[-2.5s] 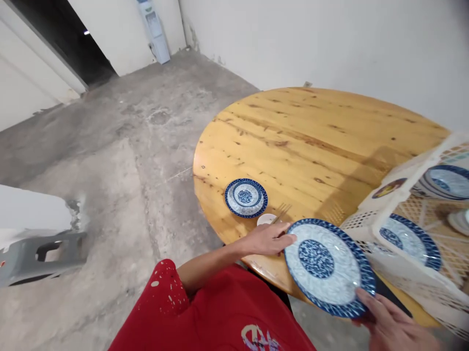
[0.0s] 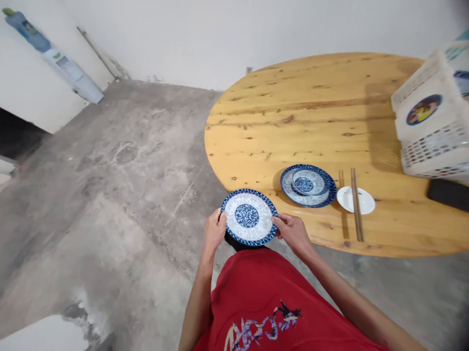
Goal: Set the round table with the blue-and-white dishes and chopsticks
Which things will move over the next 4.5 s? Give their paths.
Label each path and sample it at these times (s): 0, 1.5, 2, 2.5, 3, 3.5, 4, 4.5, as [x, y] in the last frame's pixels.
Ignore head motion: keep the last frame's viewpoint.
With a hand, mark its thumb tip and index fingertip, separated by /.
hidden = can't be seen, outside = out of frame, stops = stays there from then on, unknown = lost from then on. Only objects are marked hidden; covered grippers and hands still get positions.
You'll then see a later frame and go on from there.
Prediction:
large blue-and-white plate: [248, 217] [240, 142] [243, 138] [244, 138] [244, 137] stops
right hand: [273, 217]/[274, 226] [241, 154]/[238, 156] [245, 153]/[242, 153] [246, 153]/[242, 152] [244, 152]/[239, 151] stops

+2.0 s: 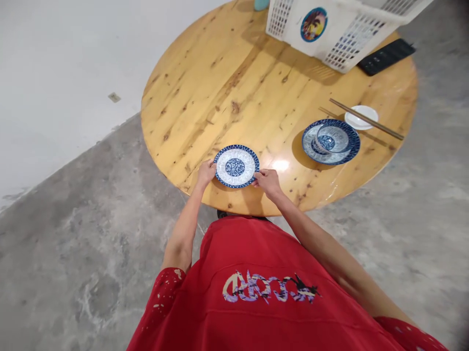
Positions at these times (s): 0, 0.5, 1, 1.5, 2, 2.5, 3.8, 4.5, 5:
large blue-and-white plate: [236, 166] [237, 165] [238, 165] [233, 166] [231, 165] [231, 165] [231, 163] [224, 162] [226, 162]
right hand: [254, 175]/[254, 178] [255, 174]/[254, 178] [254, 176]/[253, 181] [249, 178]/[249, 182] [248, 177]/[247, 180] [248, 177]/[247, 181] [245, 177]/[244, 182] [238, 177]/[238, 182] [239, 176]/[238, 181]

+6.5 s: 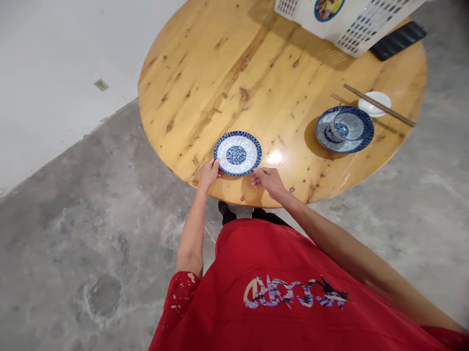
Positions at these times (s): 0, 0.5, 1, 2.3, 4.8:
left hand: [218, 160]/[219, 168] [207, 179]/[210, 178] [420, 193]/[410, 195] outside unknown
right hand: [252, 170]/[252, 176] [288, 189]/[288, 196] [444, 231]/[408, 226] outside outside

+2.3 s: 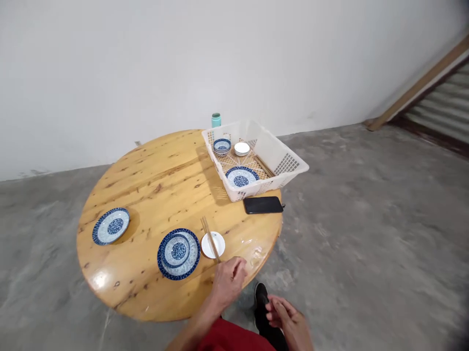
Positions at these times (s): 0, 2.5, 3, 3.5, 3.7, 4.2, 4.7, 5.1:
small blue-and-white bowl: [222, 145] [227, 137] [242, 135] [260, 262] outside outside [102, 330] [86, 282]
right hand: [271, 297]/[267, 299] [234, 139]/[234, 140] unknown

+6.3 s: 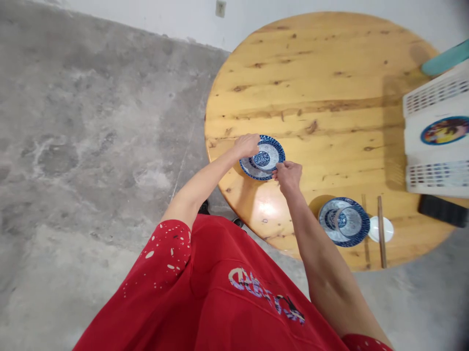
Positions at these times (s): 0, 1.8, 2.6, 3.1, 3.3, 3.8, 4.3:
small blue-and-white bowl: [265, 156] [265, 155] [268, 147] stops
left hand: [253, 147]/[256, 146] [258, 144]/[256, 142] [296, 189]/[296, 185] [390, 325]/[383, 316] outside/[407, 339] outside outside
right hand: [277, 167]/[277, 168] [279, 164]/[276, 170] [282, 224]/[272, 221] [378, 333]/[351, 310] outside/[368, 330] [461, 344]/[422, 321] outside

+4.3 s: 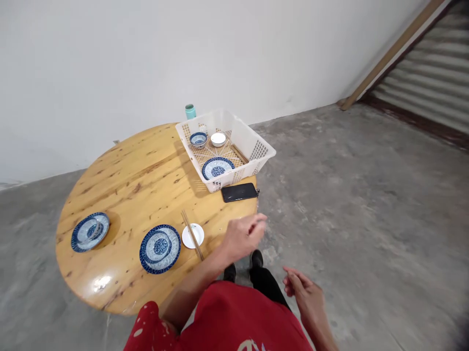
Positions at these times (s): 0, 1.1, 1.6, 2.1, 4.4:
pair of wooden chopsticks: [239, 154] [239, 154] [246, 156] [243, 156] [232, 120]
left hand: [261, 225]/[267, 220] [240, 157]/[237, 160] [241, 157]/[236, 158] [240, 156]/[239, 158] [227, 141]/[229, 142]
right hand: [288, 271]/[284, 270] [291, 141]/[289, 142] [286, 136]/[284, 135] [284, 120]/[282, 119] [227, 129]/[229, 131]

